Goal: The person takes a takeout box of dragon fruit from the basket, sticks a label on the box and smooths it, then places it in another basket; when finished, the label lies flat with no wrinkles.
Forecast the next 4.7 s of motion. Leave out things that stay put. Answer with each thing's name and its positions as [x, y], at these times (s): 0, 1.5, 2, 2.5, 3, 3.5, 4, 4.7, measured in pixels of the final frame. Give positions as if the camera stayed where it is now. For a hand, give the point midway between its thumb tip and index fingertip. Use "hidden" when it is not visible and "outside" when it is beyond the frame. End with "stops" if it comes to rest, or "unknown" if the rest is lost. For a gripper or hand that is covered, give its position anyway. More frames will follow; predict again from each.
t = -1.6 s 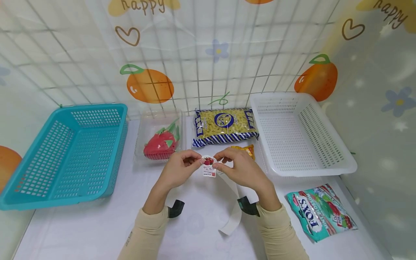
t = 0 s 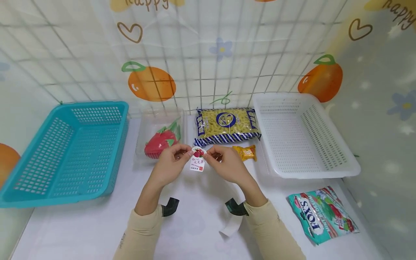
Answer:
dragon fruit label sticker: [198, 159] [158, 128] stops
left hand: [192, 152] [152, 123] [154, 124] [153, 124] [154, 125] [154, 126] [155, 129] [154, 131]
right hand: [203, 157] [164, 127] stops

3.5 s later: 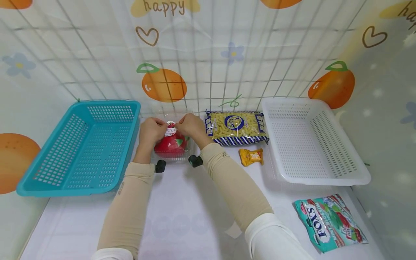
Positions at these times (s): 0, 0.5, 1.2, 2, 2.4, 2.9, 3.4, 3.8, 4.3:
left hand: [164, 126] [165, 128] [165, 131] [158, 140] [153, 146] [153, 146] [153, 147] [154, 146] [156, 144]
right hand: [177, 129] [177, 129] [175, 130] [186, 131] [212, 145] [267, 163] [311, 177] [313, 178] [306, 177]

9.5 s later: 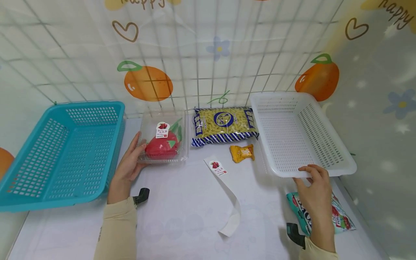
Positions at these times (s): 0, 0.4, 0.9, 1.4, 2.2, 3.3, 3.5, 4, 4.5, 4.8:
dragon fruit label sticker: [162, 130] [162, 130] [160, 129] [160, 127] [169, 118] [197, 110] [207, 108] [240, 108] [260, 108] [267, 108]
clear takeout box of dragon fruit: [162, 140] [163, 140] [161, 140] [162, 137] [172, 129] [200, 122] [210, 121] [240, 121] [259, 121] [265, 122]
left hand: [142, 137] [141, 138] [139, 137] [137, 134] [145, 128] [172, 122] [181, 120] [211, 116] [230, 116] [238, 116]

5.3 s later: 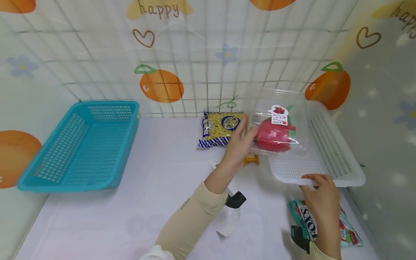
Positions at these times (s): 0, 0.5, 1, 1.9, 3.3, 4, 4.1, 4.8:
dragon fruit label sticker: [280, 115] [287, 115] [293, 115] [299, 117] [312, 121] [311, 125] stops
clear takeout box of dragon fruit: [276, 127] [284, 127] [290, 127] [296, 128] [308, 132] [307, 134] stops
left hand: [250, 119] [257, 120] [265, 121] [272, 123] [285, 126] [286, 129] [286, 130] unknown

